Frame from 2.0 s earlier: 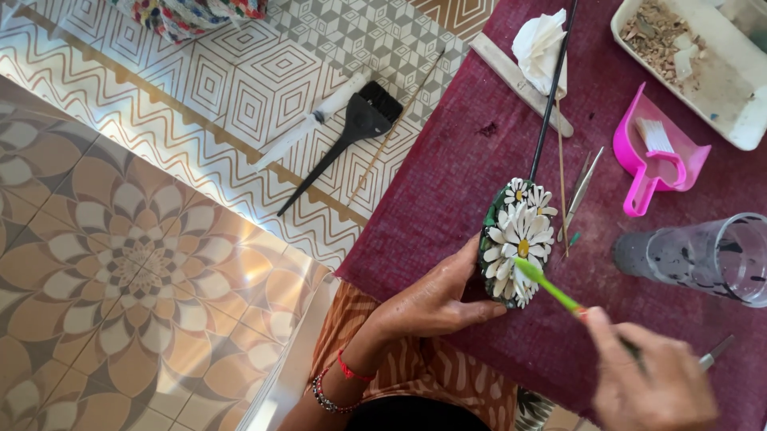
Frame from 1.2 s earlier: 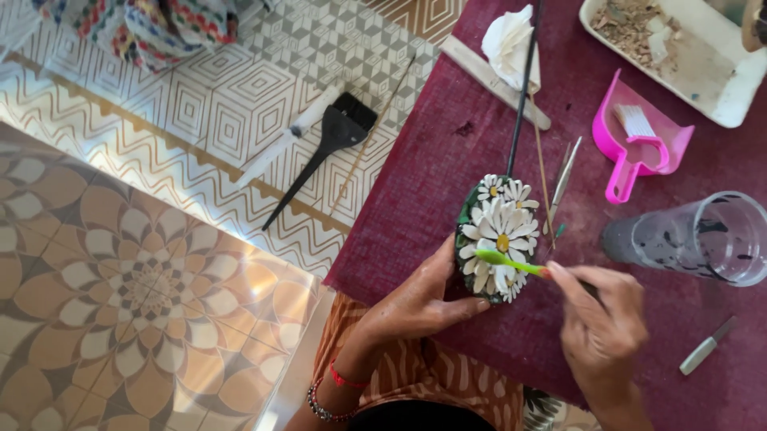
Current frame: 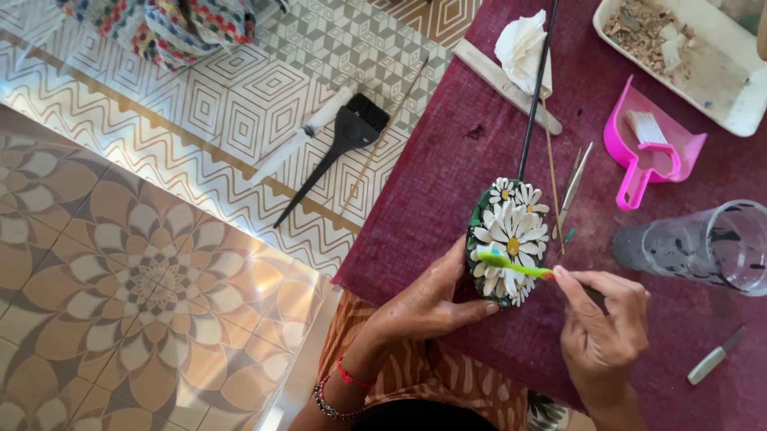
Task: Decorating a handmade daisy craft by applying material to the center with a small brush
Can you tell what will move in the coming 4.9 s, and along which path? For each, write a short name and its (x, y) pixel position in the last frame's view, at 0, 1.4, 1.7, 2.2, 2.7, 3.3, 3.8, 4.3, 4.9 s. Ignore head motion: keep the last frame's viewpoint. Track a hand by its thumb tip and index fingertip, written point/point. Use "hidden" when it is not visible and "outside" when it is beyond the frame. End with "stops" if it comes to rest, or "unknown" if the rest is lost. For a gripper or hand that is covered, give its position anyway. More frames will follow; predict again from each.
green toothbrush with orange grip: (536, 272) (522, 300) (504, 274) (510, 271) outside (712, 252) outside (712, 306) (529, 297)
right hand: (565, 279)/(560, 270) (551, 335)/(545, 319) (522, 297)/(522, 286) (539, 297)/(528, 284) outside (735, 257)/(730, 264) outside (714, 366)/(720, 346) (556, 329)/(551, 313)

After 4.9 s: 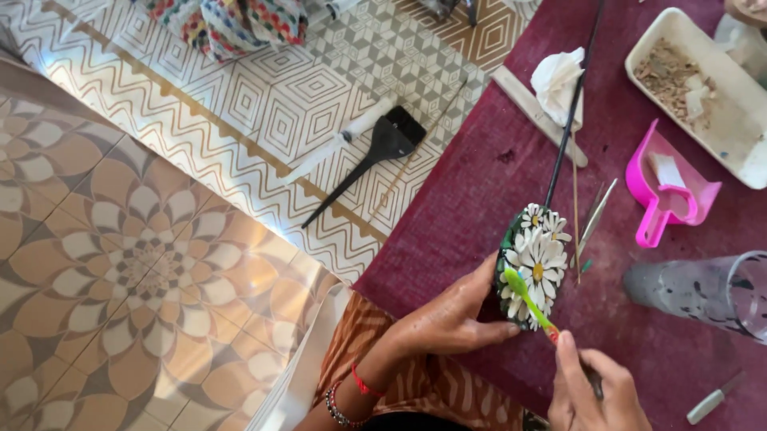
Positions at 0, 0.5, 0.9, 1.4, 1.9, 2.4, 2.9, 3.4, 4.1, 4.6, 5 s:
green toothbrush with orange grip: (544, 322) (540, 324) (537, 314) (542, 323) (542, 323) (543, 323) (544, 324) (544, 324) (537, 288) (542, 286) (551, 305)
right hand: (568, 357)/(566, 340) (561, 360)/(563, 345) (557, 347)/(558, 333) (565, 360)/(567, 344) (565, 361)/(565, 341) (569, 364)/(573, 343) (570, 365)/(571, 347) (570, 364)/(576, 344) (550, 313)/(556, 304) (559, 316)/(564, 302) (568, 328)/(571, 316)

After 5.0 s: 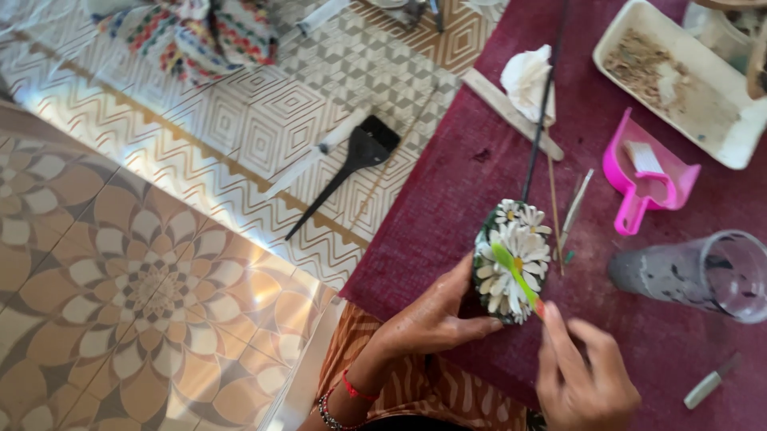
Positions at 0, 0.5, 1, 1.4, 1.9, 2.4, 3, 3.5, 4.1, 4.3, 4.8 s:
green toothbrush with orange grip: (531, 296) (545, 294) (548, 289) (554, 270) (552, 248) (541, 262) (546, 254) (538, 248) (562, 244) (552, 239) (575, 247)
right hand: (548, 317)/(550, 306) (559, 321)/(565, 305) (571, 318)/(568, 301) (588, 311)/(578, 279) (592, 280)/(570, 251) (573, 292)/(557, 266) (569, 283)/(566, 256) (564, 278)/(559, 257) (602, 281)/(586, 249) (588, 272)/(574, 242) (622, 289)/(597, 247)

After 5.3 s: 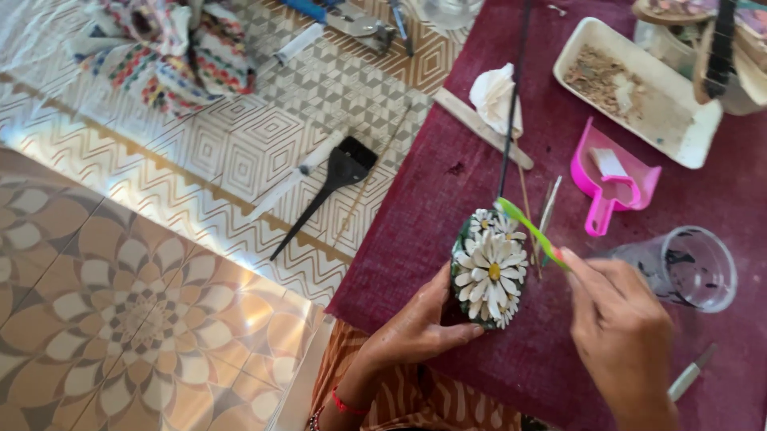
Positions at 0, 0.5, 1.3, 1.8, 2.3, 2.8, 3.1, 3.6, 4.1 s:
green toothbrush with orange grip: (546, 245) (536, 252) (532, 257) (536, 266) (545, 260) (531, 248) (543, 261) (534, 251) (530, 256)
right hand: (571, 272)/(565, 245) (556, 286)/(558, 258) (554, 287)/(551, 263) (563, 298)/(556, 274) (567, 289)/(563, 271) (553, 281)/(551, 257) (567, 288)/(560, 270) (555, 283)/(556, 262) (557, 287)/(549, 262)

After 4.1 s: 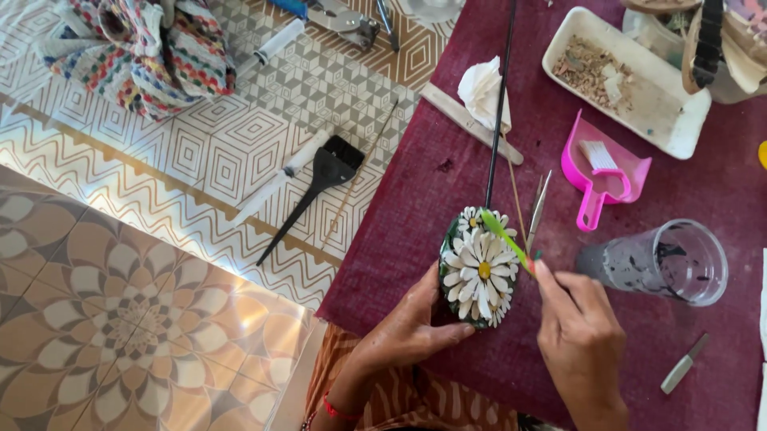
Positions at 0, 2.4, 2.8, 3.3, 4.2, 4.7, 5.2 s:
green toothbrush with orange grip: (523, 255) (762, 241) (532, 256) (533, 261) (537, 264) (545, 255) (528, 253)
right hand: (551, 286)/(542, 261) (753, 364)/(751, 330) (548, 285)/(551, 264) (549, 293)/(548, 270) (558, 293)/(556, 271) (559, 283)/(558, 259) (549, 283)/(545, 259)

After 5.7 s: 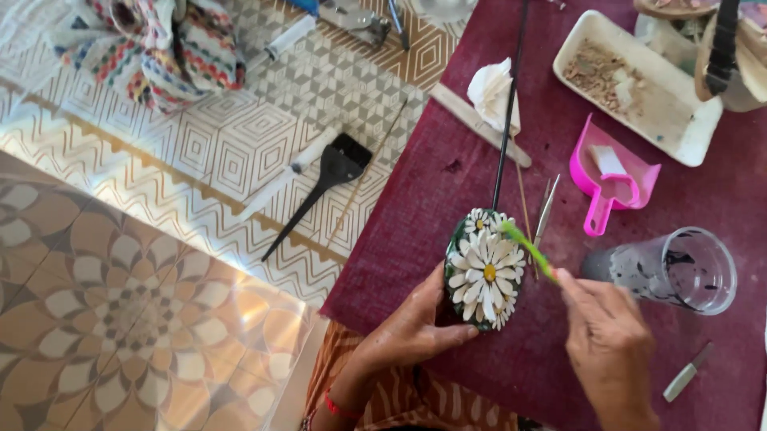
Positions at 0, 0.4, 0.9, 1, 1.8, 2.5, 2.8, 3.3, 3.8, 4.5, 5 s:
green toothbrush with orange grip: (544, 263) (537, 262) (552, 262) (535, 255) (525, 247) (508, 288) (511, 289) (524, 280) (522, 214) (493, 191) (482, 183)
right hand: (569, 292)/(561, 268) (563, 293)/(557, 267) (573, 294)/(566, 267) (558, 284)/(558, 262) (551, 266)/(546, 245) (535, 307)/(531, 292) (540, 309)/(535, 295) (558, 287)/(549, 279) (582, 202)/(545, 195) (520, 168)/(495, 176) (504, 151)/(480, 165)

